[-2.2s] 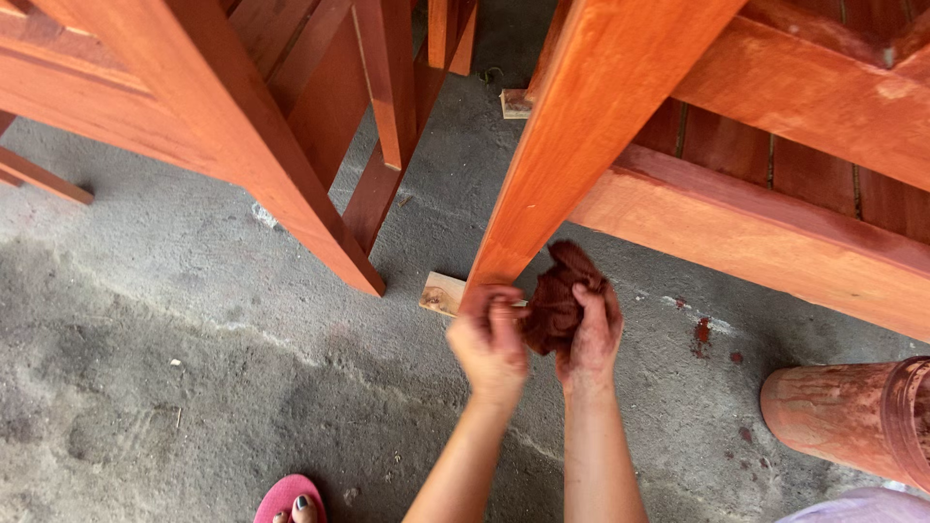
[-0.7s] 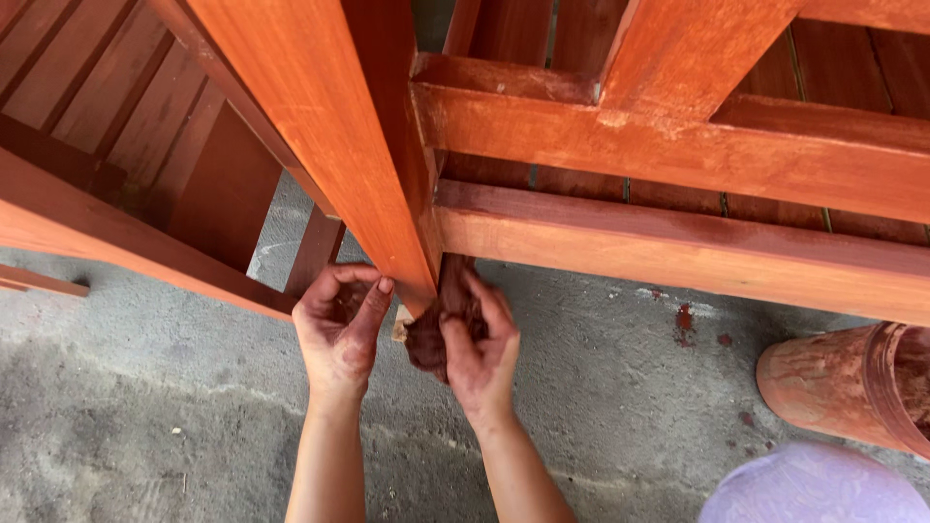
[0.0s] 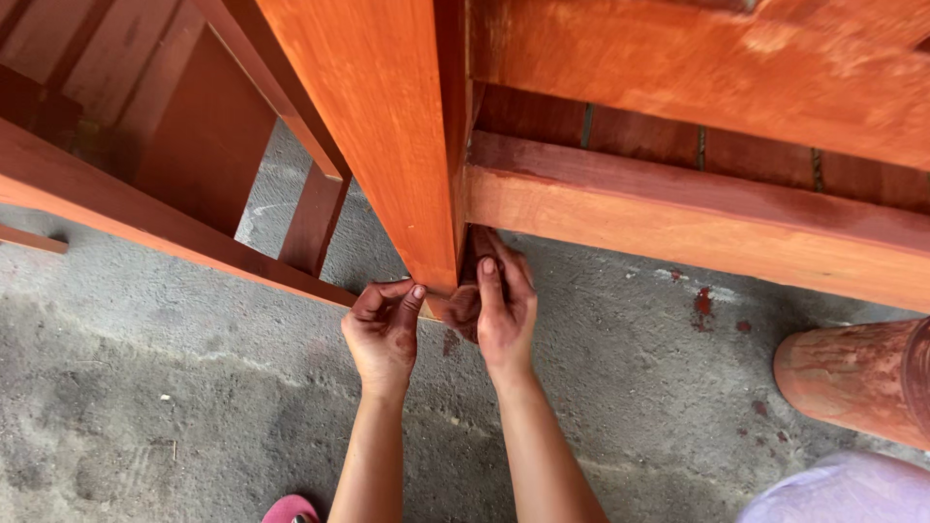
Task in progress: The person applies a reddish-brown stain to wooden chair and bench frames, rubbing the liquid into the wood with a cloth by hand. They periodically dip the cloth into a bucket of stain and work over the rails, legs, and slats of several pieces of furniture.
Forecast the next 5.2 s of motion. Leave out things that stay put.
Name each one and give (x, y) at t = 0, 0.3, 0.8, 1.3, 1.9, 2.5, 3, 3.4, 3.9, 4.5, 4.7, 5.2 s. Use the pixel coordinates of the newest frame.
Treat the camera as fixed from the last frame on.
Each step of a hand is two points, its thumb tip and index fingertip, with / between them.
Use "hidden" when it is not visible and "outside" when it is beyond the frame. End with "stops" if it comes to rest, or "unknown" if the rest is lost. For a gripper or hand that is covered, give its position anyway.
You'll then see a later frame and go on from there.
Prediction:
stain-soaked reddish-brown cloth: (468, 295) (472, 302) (461, 380) (453, 304) (456, 323) (475, 229) (479, 281) (493, 199) (494, 213) (476, 206) (481, 223) (479, 210)
left hand: (419, 289)/(414, 287) (419, 292)/(414, 290) (421, 287)/(416, 283) (413, 290)/(406, 286) (415, 289)/(411, 283) (375, 217)/(377, 206) (389, 218)/(395, 201) (376, 215)/(388, 194) (366, 197)/(375, 173) (345, 194)/(354, 175) (361, 189)/(367, 170) (336, 181)/(348, 169)
right hand: (489, 269)/(485, 248) (489, 269)/(479, 260) (469, 351)/(462, 337) (455, 299)/(477, 260) (472, 296)/(467, 291) (465, 217)/(468, 140) (476, 270)/(476, 249) (576, 163)/(509, 130) (519, 236)/(492, 171) (483, 160)/(515, 140) (459, 226)/(500, 154) (493, 257)/(502, 142)

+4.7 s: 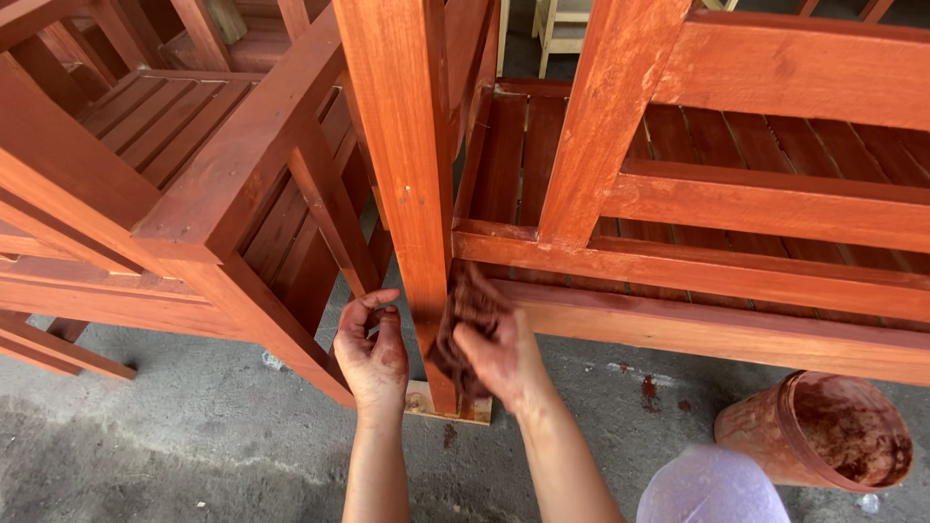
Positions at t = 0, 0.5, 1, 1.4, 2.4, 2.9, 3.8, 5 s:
stain-soaked reddish-brown cloth: (466, 327) (464, 319) (745, 353) (481, 334) outside (728, 366) (642, 359) (818, 391)
left hand: (389, 309)/(394, 297) (379, 304)/(387, 297) (400, 314)/(407, 295) (459, 315)/(463, 305) (714, 347)/(713, 310) (593, 336)/(598, 300) (485, 335)/(512, 319) (437, 361)/(446, 361)
right hand: (452, 328)/(476, 283) (476, 349)/(476, 277) (726, 367)/(741, 307) (494, 352)/(485, 282) outside (717, 386)/(747, 310) (643, 361)/(662, 320) (837, 389)/(873, 407)

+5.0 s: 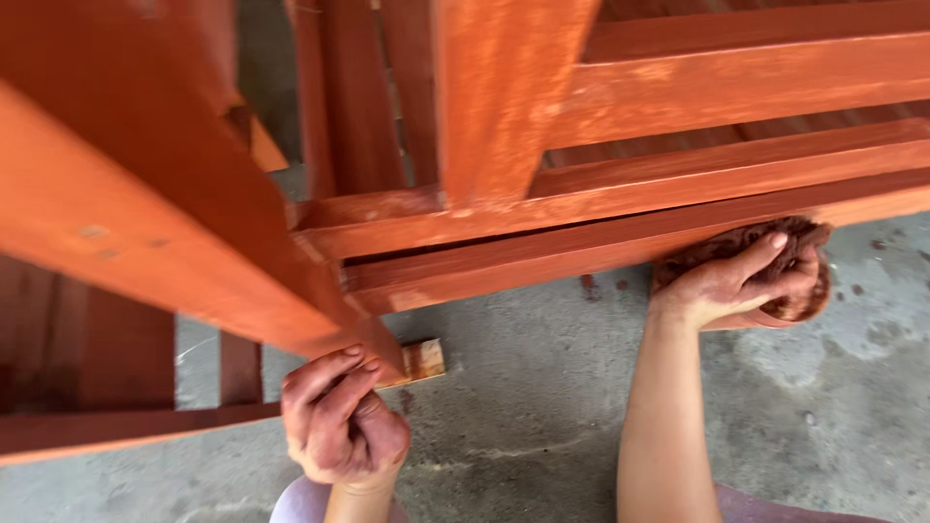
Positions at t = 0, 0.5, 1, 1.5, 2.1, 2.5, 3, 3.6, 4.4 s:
stain-soaked reddish-brown cloth: (756, 250) (419, 313) (393, 297) (593, 275) (542, 288) (806, 237) (574, 270) (873, 227) (690, 235)
left hand: (359, 370)/(370, 369) (283, 404)/(298, 400) (316, 402)/(330, 402) (330, 387)/(346, 394) (436, 357)/(453, 345) (523, 301)/(522, 258) (516, 298)/(518, 249) (631, 311)/(651, 273) (675, 302)/(678, 245)
right hand: (777, 246)/(803, 251) (386, 335)/(396, 314) (399, 338)/(401, 311) (560, 275)/(593, 268) (520, 286)/(541, 281) (815, 218)/(870, 200) (555, 272)/(580, 261) (825, 237)/(847, 228) (665, 241)/(717, 214)

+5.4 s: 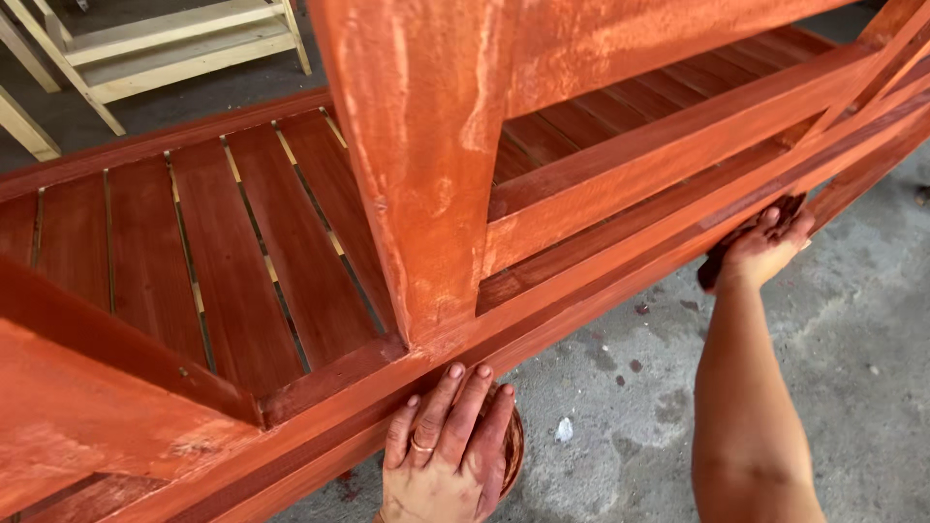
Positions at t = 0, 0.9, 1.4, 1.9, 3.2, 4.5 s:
stain-soaked reddish-brown cloth: (745, 241) (417, 395) (737, 225) (767, 214) (688, 245) (665, 268)
left hand: (495, 433)/(503, 388) (359, 503)/(367, 447) (575, 425)/(584, 366) (572, 402)/(579, 347) (498, 459)/(508, 408) outside/(264, 519)
right hand: (795, 212)/(802, 192) (430, 406)/(432, 398) (750, 195)/(752, 183) (780, 172)/(787, 167) (684, 213)/(690, 204) (703, 217)/(718, 202)

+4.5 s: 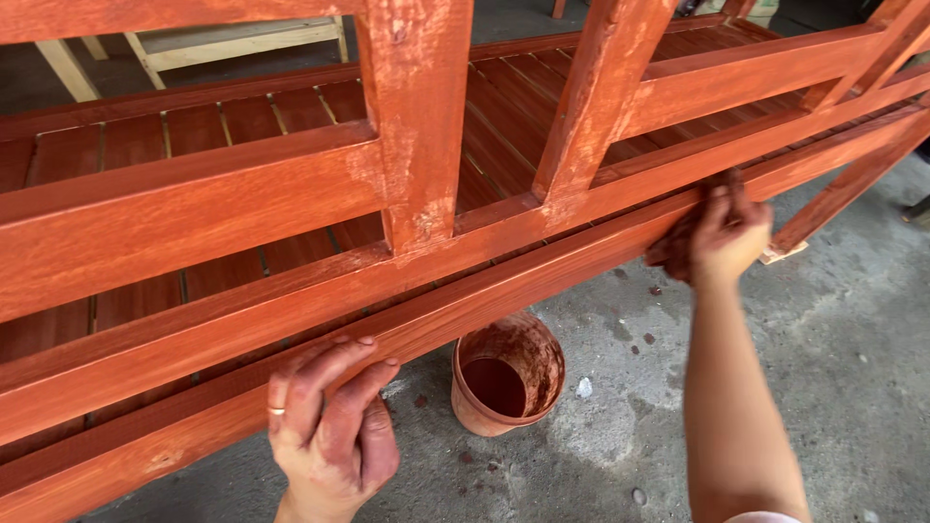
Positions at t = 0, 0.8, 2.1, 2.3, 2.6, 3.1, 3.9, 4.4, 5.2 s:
stain-soaked reddish-brown cloth: (689, 237) (595, 300) (841, 177) (861, 173) (864, 166) (887, 150) (783, 185) (615, 278) (188, 420)
left hand: (370, 381)/(389, 362) (390, 422)/(406, 407) (758, 294)/(779, 267) (784, 285)/(808, 256) (839, 234)/(852, 181) (827, 225)/(814, 159) (740, 276)/(755, 205) (606, 289)/(621, 267) outside
right hand: (726, 190)/(738, 180) (561, 305)/(608, 290) (855, 162)/(886, 153) (885, 154)/(914, 151) (887, 137)/(901, 136) (870, 132)/(883, 129) (769, 161)/(779, 158) (589, 246)/(587, 219) (189, 469)/(150, 388)

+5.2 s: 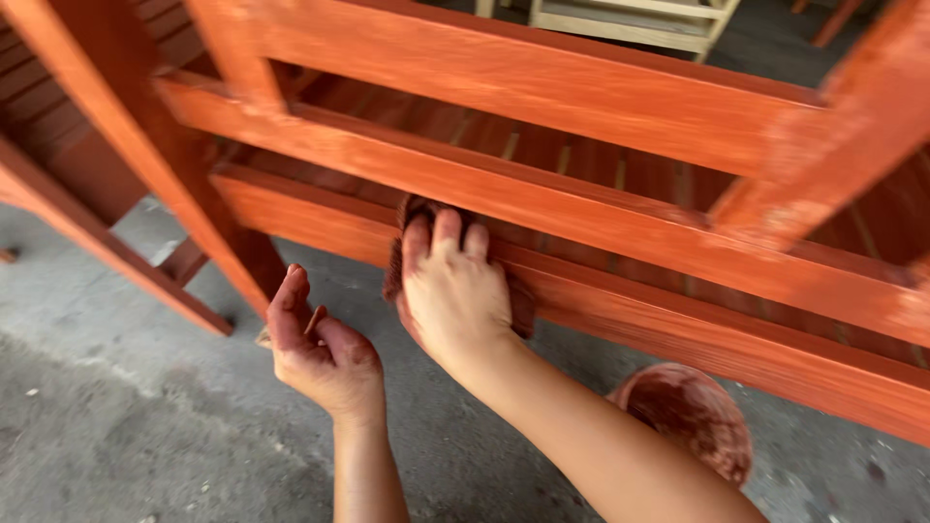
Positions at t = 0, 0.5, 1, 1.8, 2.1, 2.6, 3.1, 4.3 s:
stain-soaked reddish-brown cloth: (436, 261) (339, 223) (614, 334) (677, 447) (528, 401) hidden hidden hidden
stained plastic bucket: (683, 424) (683, 424) (683, 424) (657, 431) (528, 414) (279, 387) (179, 404) (178, 415)
left hand: (316, 327)/(298, 276) (251, 351)/(209, 319) (383, 319)/(373, 284) (610, 412)/(565, 384) (491, 386)/(475, 372) (309, 383)/(312, 357) (222, 400)/(236, 379) (246, 381)/(241, 361)
right hand: (416, 291)/(434, 225) (297, 257)/(283, 217) (617, 364)/(579, 345) (698, 492)/(654, 459) (542, 436)/(511, 407) (356, 433)/(337, 426) (329, 452)/(314, 453) (268, 432)/(269, 425)

